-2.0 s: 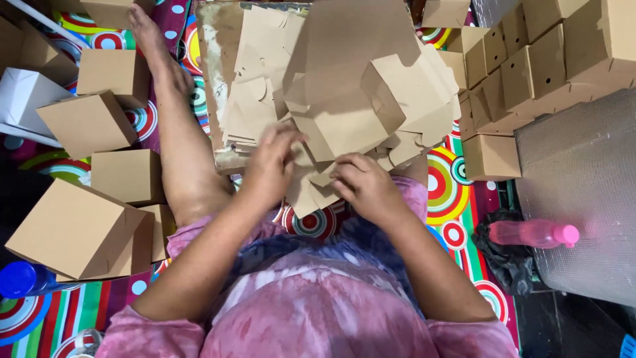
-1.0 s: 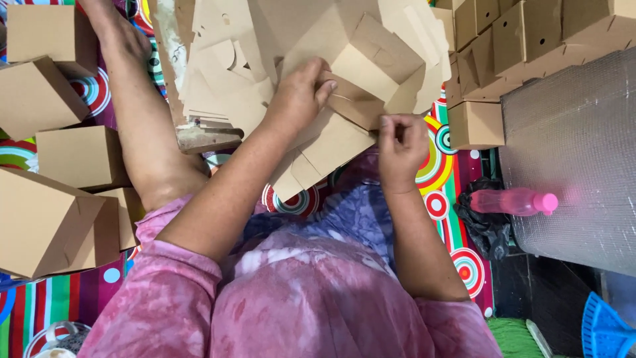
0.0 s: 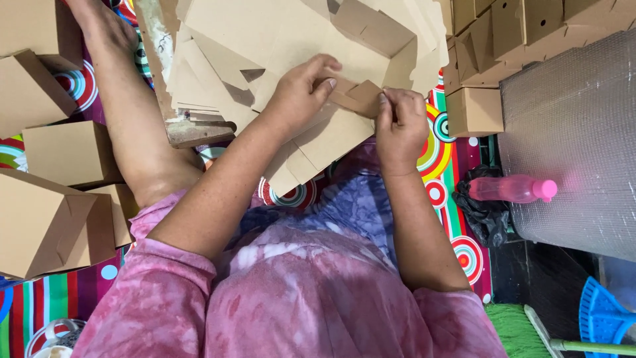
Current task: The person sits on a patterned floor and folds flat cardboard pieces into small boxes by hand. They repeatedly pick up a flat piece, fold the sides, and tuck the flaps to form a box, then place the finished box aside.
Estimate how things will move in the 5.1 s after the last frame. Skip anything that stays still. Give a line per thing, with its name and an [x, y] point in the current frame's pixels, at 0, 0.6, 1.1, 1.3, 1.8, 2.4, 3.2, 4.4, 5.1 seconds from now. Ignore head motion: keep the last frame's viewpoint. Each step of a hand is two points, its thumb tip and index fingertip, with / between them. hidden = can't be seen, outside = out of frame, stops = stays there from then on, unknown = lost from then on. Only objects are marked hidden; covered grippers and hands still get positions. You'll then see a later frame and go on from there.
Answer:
brown cardboard folding box: [348, 52] [345, 46] [351, 60] [356, 66] [360, 65] [369, 58] [356, 62] [345, 66] [347, 66]
left hand: [330, 82]/[336, 68] [250, 96]/[270, 80] [318, 85]/[312, 85] [329, 84]/[324, 89] [340, 106]/[364, 91] [343, 126]/[374, 120] [322, 86]/[290, 49] [343, 107]/[334, 113] [346, 110]/[334, 120]
right hand: [386, 96]/[384, 93] [378, 105]/[373, 94] [366, 109]/[367, 104] [361, 112]/[360, 105] [360, 118]/[356, 103] [358, 121]/[360, 89] [393, 111]/[401, 89] [412, 76]/[412, 71] [404, 72]/[402, 66]

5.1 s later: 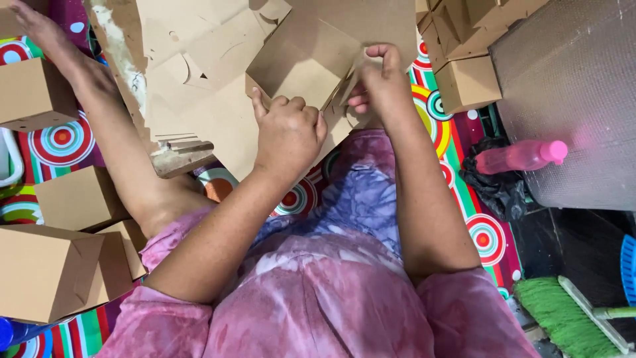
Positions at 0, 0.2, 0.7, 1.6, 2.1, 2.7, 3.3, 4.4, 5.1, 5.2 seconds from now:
brown cardboard folding box: [310, 70] [312, 68] [313, 60] [316, 52] [320, 38] [309, 51] [302, 57] [350, 81] [343, 69] [331, 62]
left hand: [317, 113]/[309, 125] [319, 113]/[311, 124] [327, 108]/[322, 90] [275, 74]/[229, 42] [340, 79]/[327, 74] [330, 77]/[324, 88] [294, 78]/[249, 59] [335, 134]/[341, 91] [336, 126]/[329, 91] [334, 122]/[322, 85]
right hand: [368, 63]/[367, 58] [372, 75]/[378, 57] [352, 86]/[342, 58] [393, 81]/[390, 47] [385, 32]/outside [347, 81]/[361, 49] [338, 23]/outside [394, 85]/[370, 72] [353, 113]/[350, 71] [347, 118]/[346, 66]

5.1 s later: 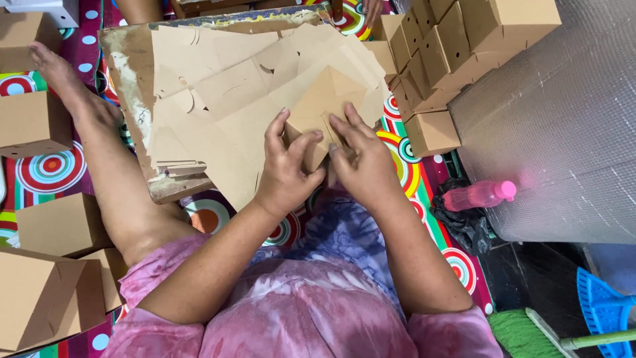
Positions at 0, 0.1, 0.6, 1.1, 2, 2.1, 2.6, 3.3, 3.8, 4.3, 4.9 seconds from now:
brown cardboard folding box: [326, 114] [316, 108] [304, 135] [326, 144] [319, 131] [316, 135] [298, 132] [311, 136] [302, 130] [289, 144] [453, 148]
left hand: [319, 161]/[314, 131] [317, 157]/[308, 125] [309, 137]/[295, 99] [329, 137]/[316, 94] [297, 137]/[286, 110] [299, 142]/[282, 109] [271, 144]/[250, 117] [287, 140]/[286, 118] [277, 143]/[280, 120] [258, 170]/[235, 145] [307, 236]/[313, 216]
right hand: [334, 149]/[332, 116] [328, 152]/[328, 111] [322, 142]/[326, 110] [333, 141]/[344, 118] [344, 141]/[352, 111] [344, 146]/[350, 114] [311, 176]/[310, 140] [325, 165]/[323, 133] [339, 160]/[347, 134] [326, 183]/[340, 157] [467, 164]/[478, 164]

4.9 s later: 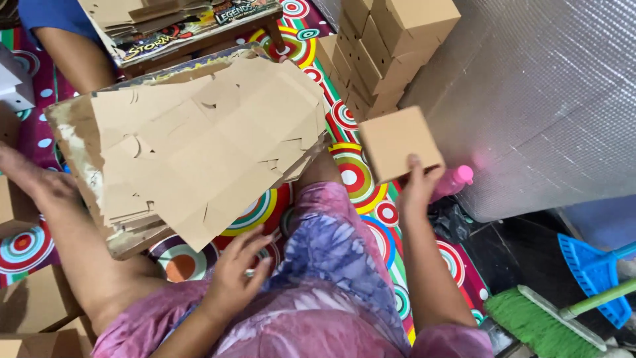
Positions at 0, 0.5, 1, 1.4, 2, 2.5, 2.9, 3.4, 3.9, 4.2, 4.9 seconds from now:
brown cardboard folding box: [399, 144] [400, 122] stops
flat die-cut cardboard sheet: [227, 144] [227, 144] [184, 155] [174, 178] [190, 177] [170, 181] [183, 185] [204, 186] [220, 174] [229, 179] [191, 172]
left hand: [268, 259]/[271, 238] [226, 264]/[230, 248] [236, 219]/[226, 202] [189, 221]/[192, 216] [202, 239]/[198, 236] [180, 211]/[166, 182] [195, 186]/[170, 158] [217, 214]/[215, 186] [227, 217]/[226, 193] [229, 206]/[229, 190] [199, 197]/[203, 189]
right hand: [413, 156]/[426, 155] [414, 131]/[409, 130] [315, 168]/[308, 162] [313, 159]/[308, 148] [278, 207]/[267, 179] [276, 137]/[274, 134] [294, 118]/[294, 125] [301, 186]/[299, 165] [308, 163]/[306, 160] [305, 154]/[305, 156] [293, 137]/[294, 134]

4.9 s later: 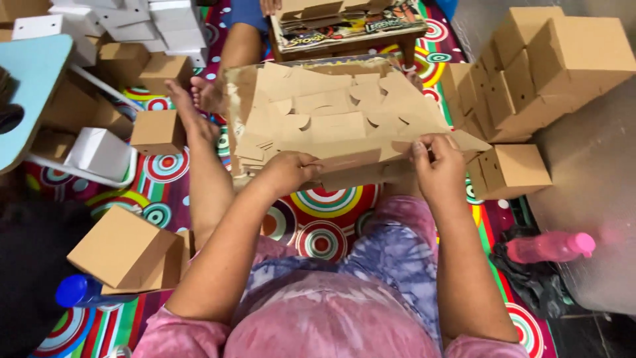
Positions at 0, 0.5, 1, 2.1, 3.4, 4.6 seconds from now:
flat die-cut cardboard sheet: [358, 134] [360, 151] [359, 146] [351, 146] [345, 151] [346, 151]
left hand: [316, 168]/[319, 163] [301, 175]/[305, 170] [320, 170]/[319, 166] [317, 180]/[317, 181] [307, 191]/[312, 190] [310, 190]/[316, 186]
right hand: [419, 142]/[421, 139] [380, 189]/[393, 168] [404, 168]/[405, 166] [522, 223]/[510, 220] [475, 120]/[481, 96] [482, 188]/[481, 181]

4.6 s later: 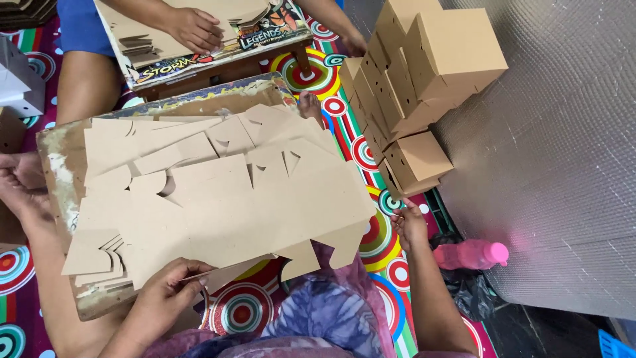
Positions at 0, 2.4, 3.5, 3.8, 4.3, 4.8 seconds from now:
flat die-cut cardboard sheet: [243, 214] [242, 212] [222, 212] [221, 207] [219, 205] [215, 208]
brown cardboard folding box: [405, 187] [384, 154] [345, 224] stops
left hand: [203, 281]/[212, 271] [194, 276]/[197, 268] [188, 257]/[185, 252] [194, 253]/[192, 261] [198, 260]/[201, 251] [206, 253]/[205, 237]
right hand: [404, 208]/[403, 198] [419, 152]/[408, 147] [265, 253]/[257, 248] [248, 243]/[242, 239] [242, 249]/[230, 252] [236, 250]/[209, 241]

